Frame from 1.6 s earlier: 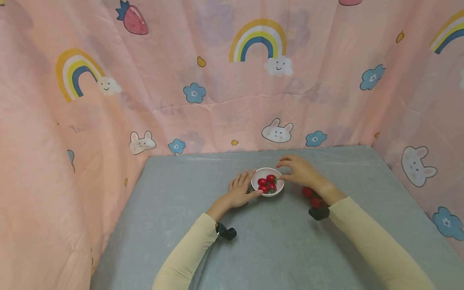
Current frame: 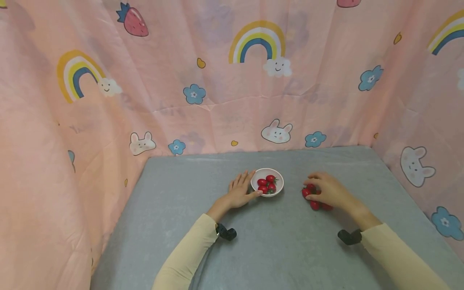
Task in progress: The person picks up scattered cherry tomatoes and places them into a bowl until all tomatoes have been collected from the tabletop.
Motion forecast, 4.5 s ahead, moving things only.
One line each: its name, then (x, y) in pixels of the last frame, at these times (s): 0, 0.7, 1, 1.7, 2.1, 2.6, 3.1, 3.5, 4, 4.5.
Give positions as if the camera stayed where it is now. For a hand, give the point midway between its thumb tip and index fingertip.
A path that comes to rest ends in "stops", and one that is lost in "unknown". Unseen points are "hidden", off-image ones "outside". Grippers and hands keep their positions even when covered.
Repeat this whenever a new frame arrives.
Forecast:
red cherry tomato: (306, 193) (306, 193) (306, 193) (304, 190) (301, 184) (292, 177) (279, 173) (269, 174) (264, 175) (263, 177)
right hand: (311, 190) (310, 192) (309, 192) (308, 191) (305, 185) (297, 178) (283, 175) (274, 175) (269, 177) (267, 178)

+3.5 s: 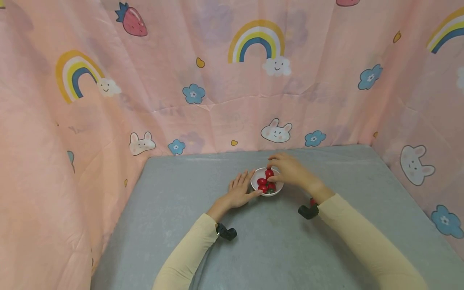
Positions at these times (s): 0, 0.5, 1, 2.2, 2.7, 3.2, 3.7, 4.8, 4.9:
red cherry tomato: (269, 173) (264, 175) (262, 176) (263, 175) (257, 184) stops
right hand: (274, 174) (269, 176) (267, 177) (268, 176) (268, 174) (273, 173) (283, 172) (311, 180) (313, 181)

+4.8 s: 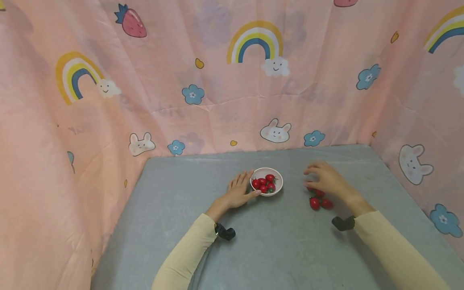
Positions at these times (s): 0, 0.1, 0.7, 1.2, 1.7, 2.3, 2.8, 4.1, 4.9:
red cherry tomato: (311, 184) (311, 184) (311, 184) (310, 185) (311, 186) (310, 186) (308, 182) (273, 168) (264, 170)
right hand: (310, 179) (312, 181) (315, 186) (316, 187) (317, 186) (317, 187) (315, 184) (280, 170) (271, 170)

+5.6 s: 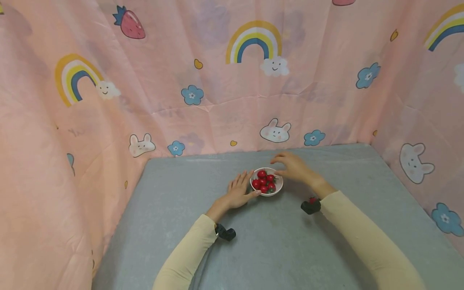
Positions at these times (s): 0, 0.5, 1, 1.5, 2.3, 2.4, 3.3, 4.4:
red cherry tomato: hidden (324, 195) (324, 195) (324, 195) (326, 193) (326, 193) (326, 191) (305, 179)
right hand: (278, 168) (290, 170) (308, 176) (322, 184) (330, 191) (330, 191) (329, 192) (308, 181)

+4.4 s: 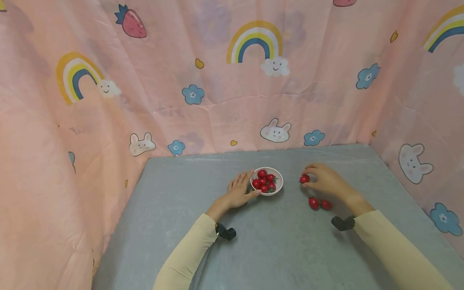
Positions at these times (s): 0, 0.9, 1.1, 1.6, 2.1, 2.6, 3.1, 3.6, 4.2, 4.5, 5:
red cherry tomato: (304, 179) (295, 175) (290, 174) (282, 173) (279, 175) (277, 181) stops
right hand: (308, 180) (299, 176) (295, 175) (286, 175) (283, 176) (285, 176) (292, 176) (301, 181) (312, 192) (316, 196) (317, 201)

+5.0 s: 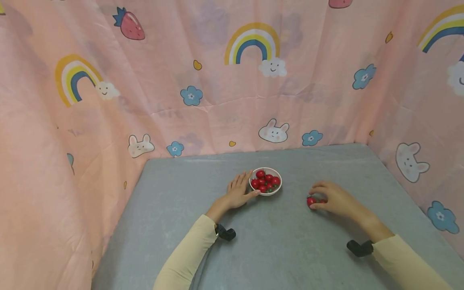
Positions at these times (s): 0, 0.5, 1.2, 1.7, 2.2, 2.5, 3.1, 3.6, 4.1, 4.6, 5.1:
red cherry tomato: (311, 202) (312, 202) (308, 198) (298, 186) (284, 178) (275, 175) (267, 174) (265, 182) stops
right hand: (315, 201) (315, 202) (313, 198) (303, 187) (289, 179) (280, 176) (272, 175) (273, 175) (281, 175) (297, 179) (317, 191)

